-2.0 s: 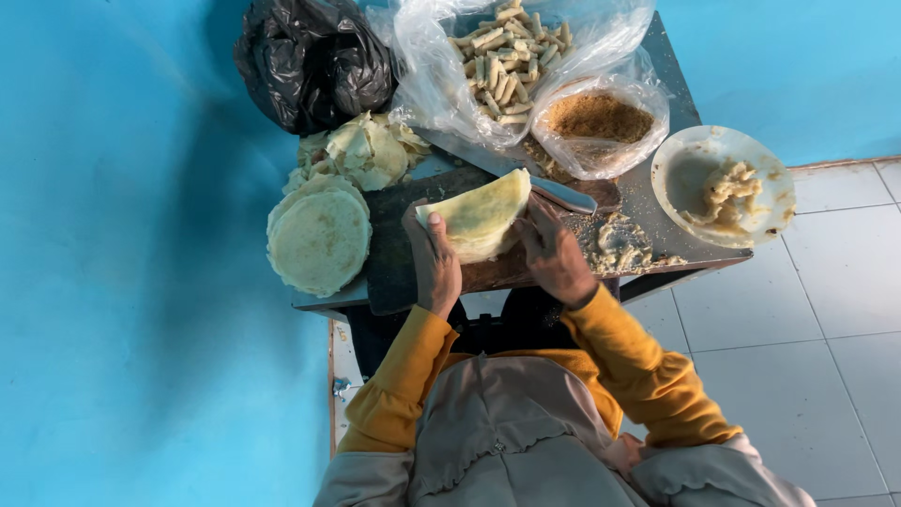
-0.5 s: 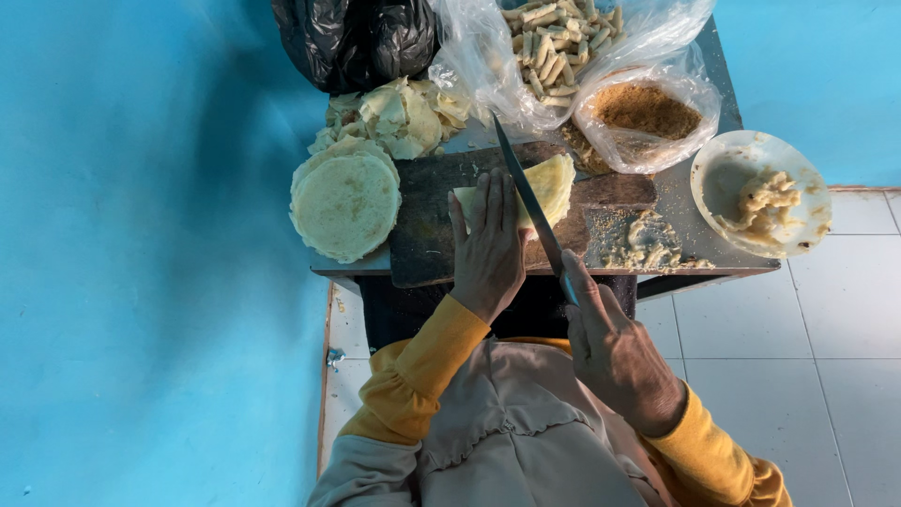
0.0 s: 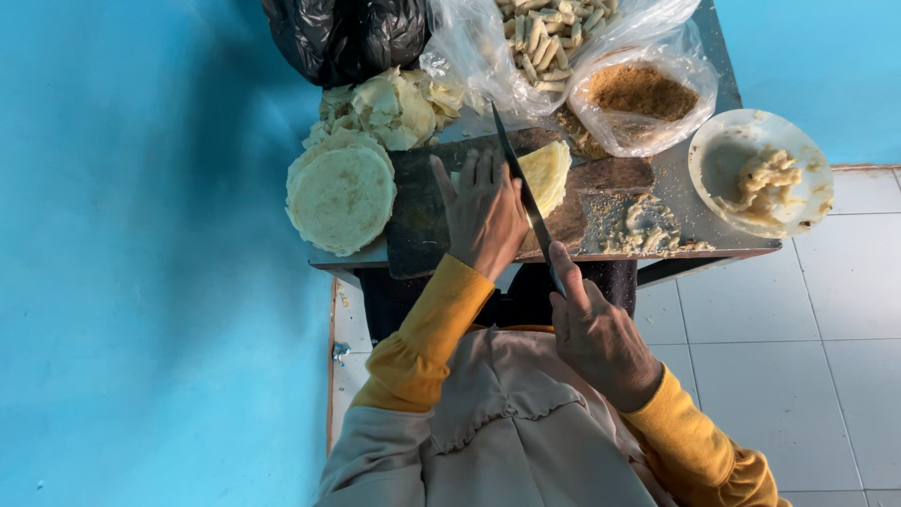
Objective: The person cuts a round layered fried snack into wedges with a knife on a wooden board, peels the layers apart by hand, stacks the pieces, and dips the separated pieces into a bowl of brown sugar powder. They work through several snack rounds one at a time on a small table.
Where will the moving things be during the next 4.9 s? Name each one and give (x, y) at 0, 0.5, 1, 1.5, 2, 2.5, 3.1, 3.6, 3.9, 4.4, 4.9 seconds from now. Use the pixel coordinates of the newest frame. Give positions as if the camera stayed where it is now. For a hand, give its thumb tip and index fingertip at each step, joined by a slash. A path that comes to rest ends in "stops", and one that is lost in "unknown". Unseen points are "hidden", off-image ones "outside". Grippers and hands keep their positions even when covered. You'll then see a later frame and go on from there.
kitchen knife with blue-grey handle: (532, 208) (530, 207) (524, 203) (511, 187) (513, 200) (515, 208) (503, 192) (488, 181) (520, 243) stops
folded wedge of layered wrappers: (467, 183) (464, 180) (459, 185) (457, 188) (452, 192) (446, 195) stops
left hand: (514, 179)/(501, 159) (518, 197)/(491, 162) (522, 200)/(500, 183) (510, 200)/(497, 189) (505, 210)/(490, 183) (508, 196)/(487, 181) (498, 190)/(484, 185) (496, 196)/(483, 186) stops
right hand: (550, 301)/(565, 244) (562, 304)/(563, 243) (549, 307)/(559, 250) (535, 258)/(538, 202) (543, 289)/(547, 236) (545, 292)/(544, 231) (528, 270)/(529, 215) (519, 260)/(516, 222) (545, 315)/(549, 266) (542, 314)/(543, 265) (538, 319)/(538, 286)

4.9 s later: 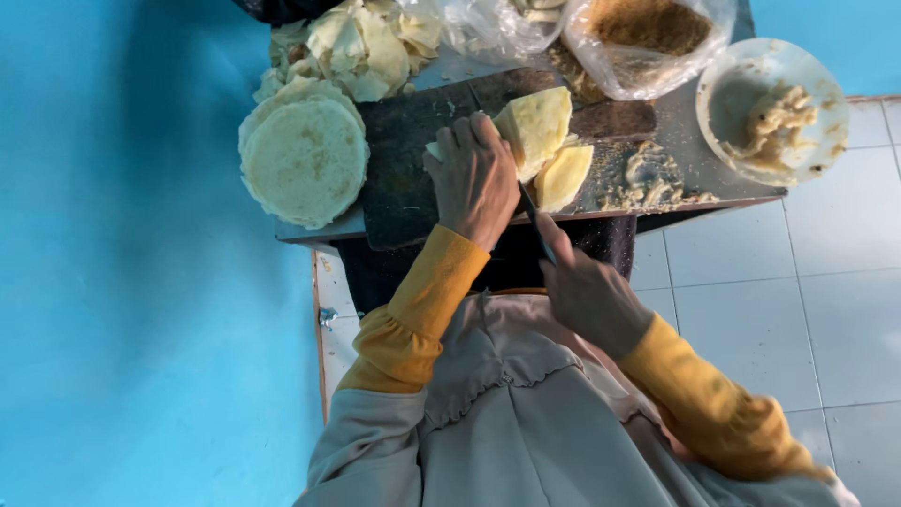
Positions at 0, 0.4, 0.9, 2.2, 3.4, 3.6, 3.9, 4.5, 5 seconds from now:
kitchen knife with blue-grey handle: (528, 201) (528, 206) (532, 203) outside outside stops
folded wedge of layered wrappers: (435, 149) (435, 147) (489, 151) (313, 19) (397, 48) (401, 56) (381, 46) (394, 58) (389, 69)
thick wedge of layered wrappers: (535, 130) (535, 130) (535, 130) (535, 130) (534, 146) (488, 85) (421, 14) (423, 34) (427, 38)
left hand: (504, 145)/(482, 132) (507, 145)/(484, 128) (518, 172)/(464, 133) outside (407, 15)/(368, 1) (424, 41)/(376, 9) (391, 20)/(358, 10) (420, 51)/(355, 9) (421, 90)/(359, 15)
right hand: (550, 281)/(551, 245) (554, 293)/(556, 273) (561, 300)/(569, 282) outside (574, 169)/(545, 133) (524, 109)/(505, 81) (439, 37)/(435, 20) (429, 48)/(420, 8) (585, 197)/(568, 172)

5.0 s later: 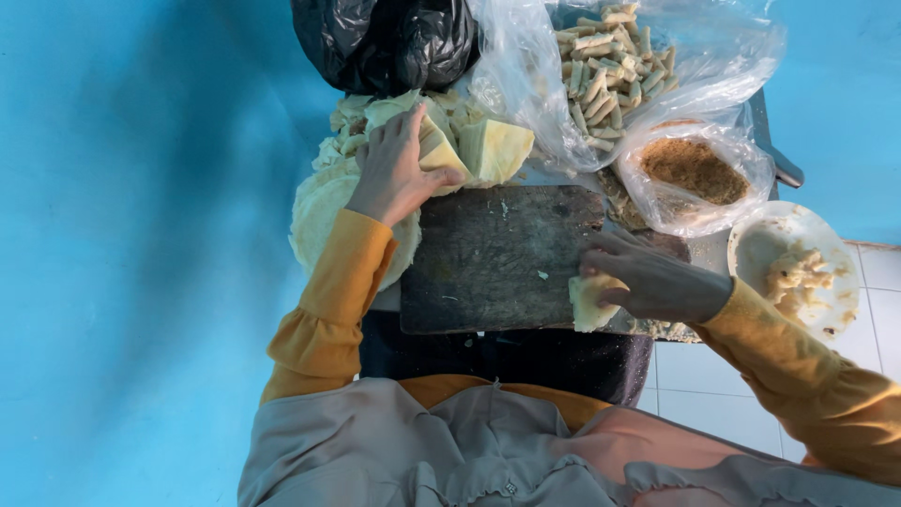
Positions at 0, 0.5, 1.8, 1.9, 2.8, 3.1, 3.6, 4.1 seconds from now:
folded wedge of layered wrappers: (438, 152) (441, 142) (404, 142) (405, 141) (415, 158) stops
smaller wedge of layered wrappers: (594, 300) (497, 111) (461, 120) stops
stack of round wrappers: (342, 223) (342, 223) (363, 224) (360, 227) (451, 303) (475, 301) (495, 299) (499, 302)
left hand: (463, 177)/(419, 99) (455, 141)/(412, 91) (345, 215)/(333, 187) (335, 216)/(324, 186) (383, 301)/(425, 275) (409, 307)/(451, 283) (459, 326)/(493, 329) (472, 344)/(474, 290)
right hand: (601, 306)/(589, 279) (494, 118)/(501, 70) (427, 180)/(410, 132) (426, 185)/(406, 136) (478, 339)/(472, 327) (481, 375)/(479, 346) (502, 357)/(508, 343) (513, 353)/(517, 345)

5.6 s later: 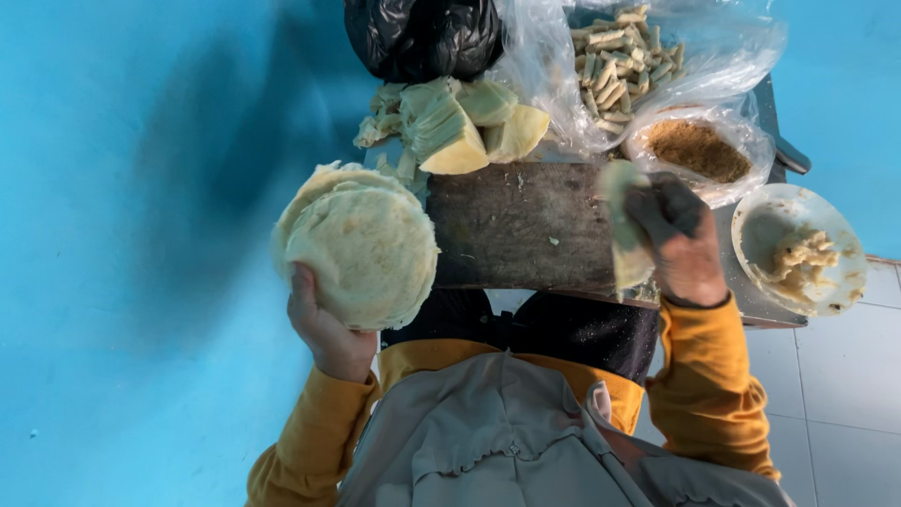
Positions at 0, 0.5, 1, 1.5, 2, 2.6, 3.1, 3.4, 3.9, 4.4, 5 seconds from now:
stack of round wrappers: (358, 248) (410, 257) (420, 259) (467, 252) (476, 262) (479, 257) (467, 268) (425, 269) (361, 259) (395, 261) (472, 256)
single thin round wrapper: (626, 225) (530, 229) (537, 229) (530, 231) (530, 231) (530, 231) (530, 231) (530, 231) hidden hidden hidden
single thin round wrapper: hidden hidden hidden hidden hidden hidden (494, 273) (601, 224) (530, 224) (539, 229) (538, 228)
left hand: (290, 267)/(316, 232) (339, 269)/(364, 241) (354, 271)/(378, 244) (439, 278)/(462, 266) (449, 294)/(466, 310) (484, 292)/(461, 249) (448, 272)/(448, 248) (379, 273)/(389, 256) (314, 267)/(322, 243) (351, 263)/(360, 240) (439, 284)/(465, 258)
right hand: (638, 204)/(633, 199) (573, 220)/(577, 197) (565, 212)/(556, 187) (467, 298)/(473, 280) (505, 278)/(499, 279) (491, 288)/(494, 264) (503, 250)/(501, 251) (636, 199)/(628, 197) (568, 199)/(566, 202) (572, 210)/(575, 195) (474, 280)/(480, 264)

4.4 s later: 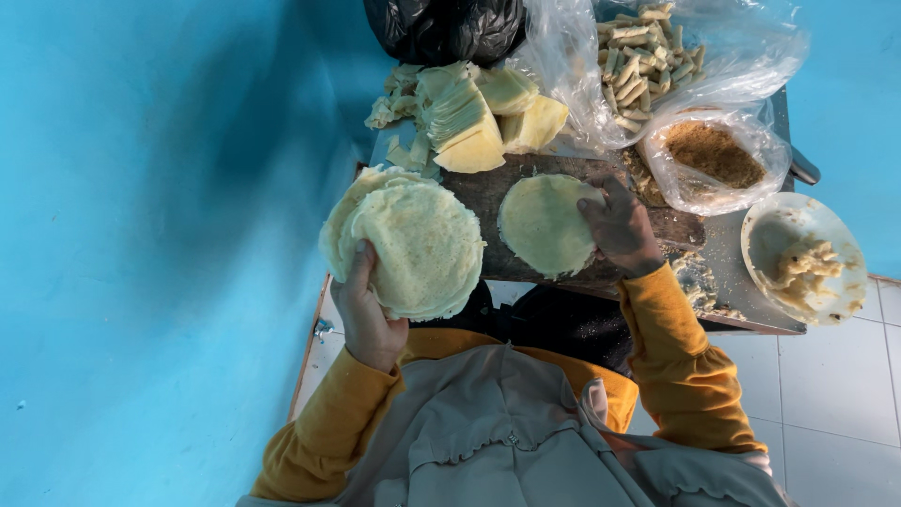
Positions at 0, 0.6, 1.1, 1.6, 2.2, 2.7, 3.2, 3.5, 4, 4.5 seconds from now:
stack of round wrappers: (404, 245) (483, 245) (493, 258) (495, 260) (485, 264) (429, 236) (378, 229) (394, 234) (421, 237) (475, 238)
single thin round wrapper: hidden hidden hidden hidden (524, 269) (630, 235) (537, 217) (546, 223) stops
left hand: (360, 244)/(369, 221) (448, 270)/(474, 246) (481, 265)/(481, 240) (487, 269)/(481, 242) (480, 268)/(474, 241) (395, 243)/(399, 229) (341, 239)/(342, 218) (359, 242)/(358, 222) (384, 240)/(386, 219) (438, 263)/(470, 244)
right hand: (581, 206)/(584, 191) (485, 269)/(492, 253) (517, 262)/(510, 265) (519, 261)/(511, 261) (539, 251)/(533, 252) (648, 224)/(643, 218) (575, 193)/(566, 189) (580, 209)/(575, 198) (570, 211)/(579, 185) (491, 286)/(490, 276)

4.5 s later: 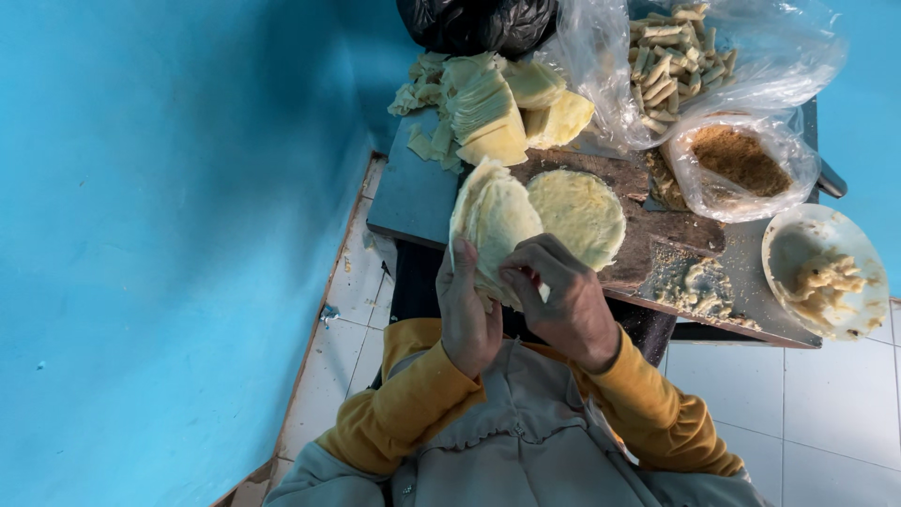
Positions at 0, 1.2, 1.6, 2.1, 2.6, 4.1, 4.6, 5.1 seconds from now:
stack of round wrappers: (494, 228) (511, 243) (406, 200) (402, 205) (425, 212) (505, 226) (517, 228) (521, 245)
single thin round wrapper: hidden (547, 247) (653, 217) (562, 220) (564, 220) (586, 213) stops
left hand: (455, 251)/(488, 234) (499, 259)/(501, 236) (364, 214)/(365, 192) (352, 215)/(362, 188) (377, 217)/(386, 194) (461, 246)/(499, 233) (488, 253)/(514, 234) (512, 265)/(512, 226)
right hand: (507, 276)/(507, 266) (558, 243)/(557, 225) (678, 198)/(669, 198) (587, 191)/(587, 193) (596, 196)/(601, 195) (514, 279)/(516, 260) (533, 271)/(531, 262) (559, 257)/(546, 253)

